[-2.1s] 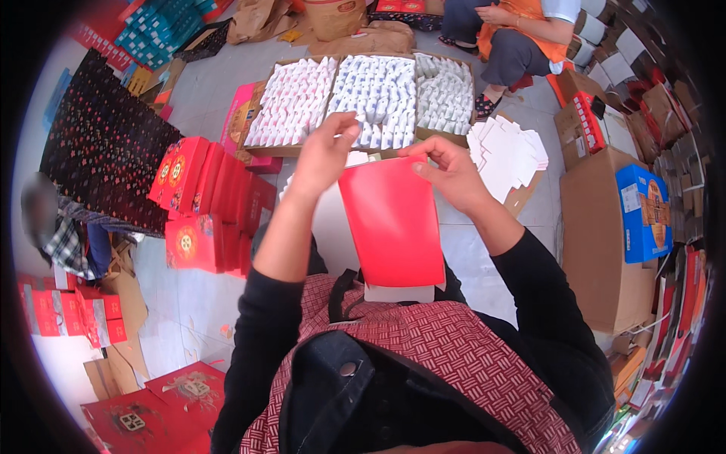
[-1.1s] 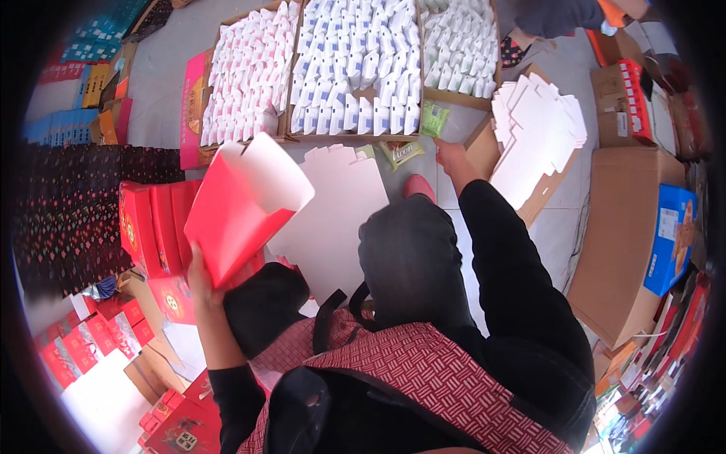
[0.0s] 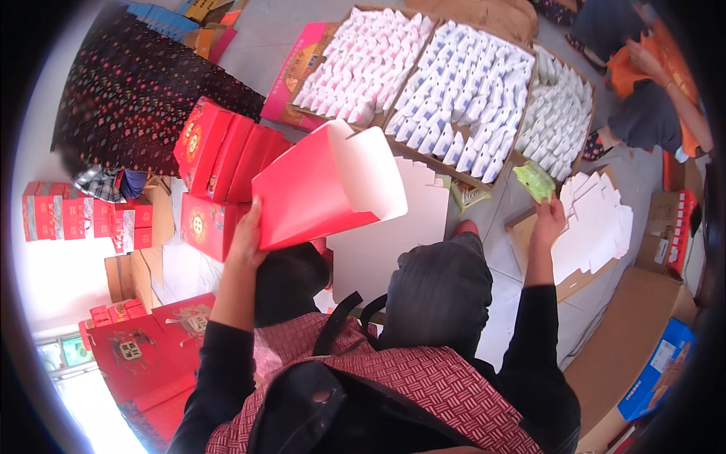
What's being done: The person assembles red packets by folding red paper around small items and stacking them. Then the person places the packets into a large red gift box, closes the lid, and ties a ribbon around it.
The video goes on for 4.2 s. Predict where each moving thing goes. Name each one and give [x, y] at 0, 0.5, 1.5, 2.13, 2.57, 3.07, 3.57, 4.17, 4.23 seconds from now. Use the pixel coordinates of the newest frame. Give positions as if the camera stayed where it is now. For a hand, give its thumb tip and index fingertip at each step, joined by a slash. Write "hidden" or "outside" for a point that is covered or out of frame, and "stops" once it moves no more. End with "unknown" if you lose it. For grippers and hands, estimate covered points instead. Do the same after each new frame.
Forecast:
small red paper box: [323, 187] [321, 221] [255, 275] [310, 295] [267, 356] [268, 340] [270, 336] stops
green snack packet: [534, 180] [320, 342] [223, 383] hidden hidden hidden hidden hidden hidden
left hand: [256, 196]/[277, 199] [247, 240]/[281, 227] [204, 283]/[229, 262] [254, 340]/[258, 289] [220, 346]/[214, 310] [223, 320]/[232, 299] [224, 307]/[238, 297] stops
right hand: [542, 197]/[544, 190] [401, 332]/[385, 325] [155, 377]/[128, 364] [320, 300]/[331, 251] [289, 364]/[278, 322] [263, 316]/[264, 290] [265, 298]/[265, 283] stops

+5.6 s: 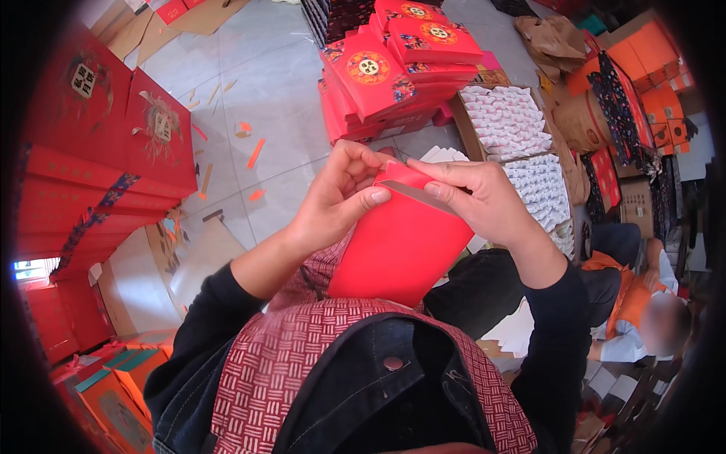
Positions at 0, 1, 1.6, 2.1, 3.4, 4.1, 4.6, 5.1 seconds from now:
small red paper box: [399, 238] [399, 244] [400, 245] [395, 249] [357, 169] [275, 142] [297, 122] [276, 75]
left hand: [384, 189]/[385, 150] [380, 188]/[392, 182] [391, 198]/[393, 176] [399, 210]/[402, 192] [341, 179]/[341, 158] [272, 144]/[267, 145] [296, 127]/[282, 130] [278, 78]/[265, 85]
right hand: [430, 192]/[416, 166] [451, 195]/[441, 185] [460, 213]/[461, 192] [460, 218]/[454, 212] [384, 199]/[384, 179] [462, 236]/[464, 229] [462, 228]/[465, 225] [442, 224]/[444, 219]

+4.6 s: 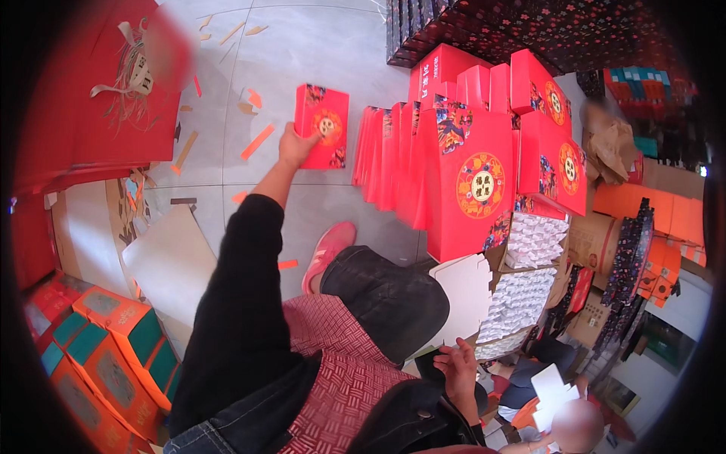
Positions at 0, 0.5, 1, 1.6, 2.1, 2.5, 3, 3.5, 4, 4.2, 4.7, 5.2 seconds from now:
small red paper box: [323, 127] [323, 51] [370, 73] [388, 94] [395, 87] [395, 87] hidden hidden hidden hidden hidden hidden
bunch of red printed boxes: [471, 184] [471, 184] [471, 184] [471, 184] [468, 195] [441, 190] [396, 111] [403, 70] [415, 73] [422, 74] stops
left hand: [320, 133]/[300, 125] [324, 61]/[301, 60] [369, 77]/[353, 69] [375, 82]/[349, 76] [407, 205]/[383, 171] [408, 184]/[386, 153] [323, 108]/[355, 111] [360, 62]/[377, 73] [373, 48]/[388, 63] [368, 50]/[376, 65] [384, 44]/[374, 59] [370, 257]/[379, 247]
right hand: [455, 349]/[458, 339] [439, 333]/[441, 321] [446, 340]/[447, 332] [479, 304]/[470, 292] [504, 221]/[479, 209] [462, 208]/[440, 198] [403, 148]/[408, 121] [399, 89]/[416, 82] [434, 256]/[432, 245] [391, 236]/[392, 222] [397, 258]/[392, 245] [435, 308]/[454, 316]

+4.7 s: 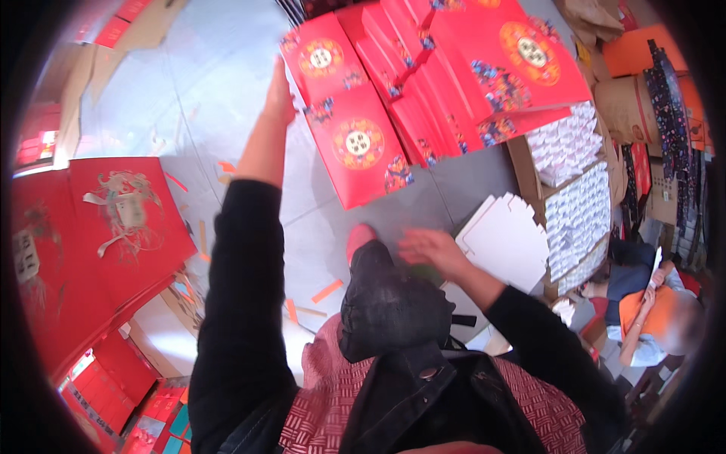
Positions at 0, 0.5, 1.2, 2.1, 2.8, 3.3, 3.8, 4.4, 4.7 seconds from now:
left hand: [283, 56]/[294, 70] [354, 272]/[371, 252] [445, 342]/[449, 325] [448, 345]/[454, 327] [460, 372]/[458, 359] unknown
right hand: [417, 243]/[410, 230] [492, 267]/[518, 266] [493, 266]/[493, 264] [499, 260]/[503, 252] unknown

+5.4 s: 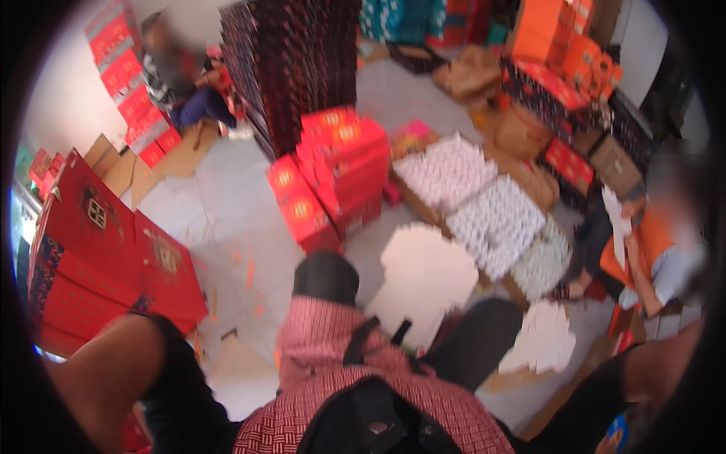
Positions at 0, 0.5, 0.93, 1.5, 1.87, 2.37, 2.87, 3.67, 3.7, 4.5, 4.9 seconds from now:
large red gift bag with ribbon handles: hidden hidden [168, 108] [168, 108] [168, 108] [168, 108] [192, 159] hidden hidden hidden [41, 151]
left hand: [143, 254]/[99, 227] [337, 273]/[340, 267] [351, 291]/[345, 298] [148, 287]/[153, 289] [101, 231]/[102, 224] [130, 267]/[133, 268] [165, 305]/[167, 310] [38, 140]/[34, 150] unknown
right hand: [624, 322]/[638, 279] [485, 315]/[480, 304] [474, 309]/[468, 295] [333, 182]/[339, 189] [253, 134]/[262, 136] [237, 151]/[248, 153] [256, 166]/[261, 167] [70, 69]/[70, 68] [62, 81]/[62, 80] [96, 115]/[100, 120] outside/[322, 9]

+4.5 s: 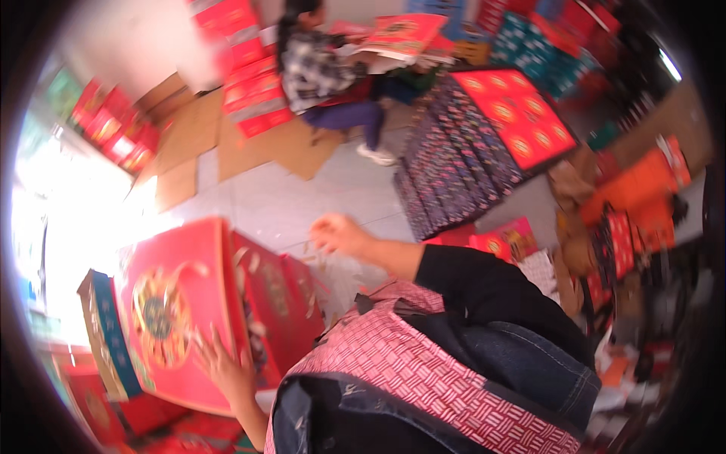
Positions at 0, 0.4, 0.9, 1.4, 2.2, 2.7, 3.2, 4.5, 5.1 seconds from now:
large red gift bag with ribbon handles: [179, 316] [186, 261] [186, 261] [186, 261] [186, 261] [186, 261] [176, 340] [189, 397] [189, 397]
black tray of red boxes: [513, 116] [513, 116] [510, 127] [496, 148] [489, 143] [409, 169] [356, 268] [338, 261] [303, 282]
left hand: [242, 350]/[210, 324] [344, 238]/[336, 204] [470, 163]/[459, 167] [431, 107]/[430, 116] [430, 156]/[418, 155] [450, 305]/[453, 291] [235, 394]/[208, 381] [314, 414]/[303, 403] [258, 414]/[264, 401]
right hand: [315, 232]/[316, 232] [542, 161]/[545, 173] [520, 182]/[515, 185] [504, 215]/[493, 219] [506, 142]/[499, 148] [415, 112]/[413, 113] [336, 181]/[341, 178] [282, 199]/[289, 197] [260, 202]/[274, 202]

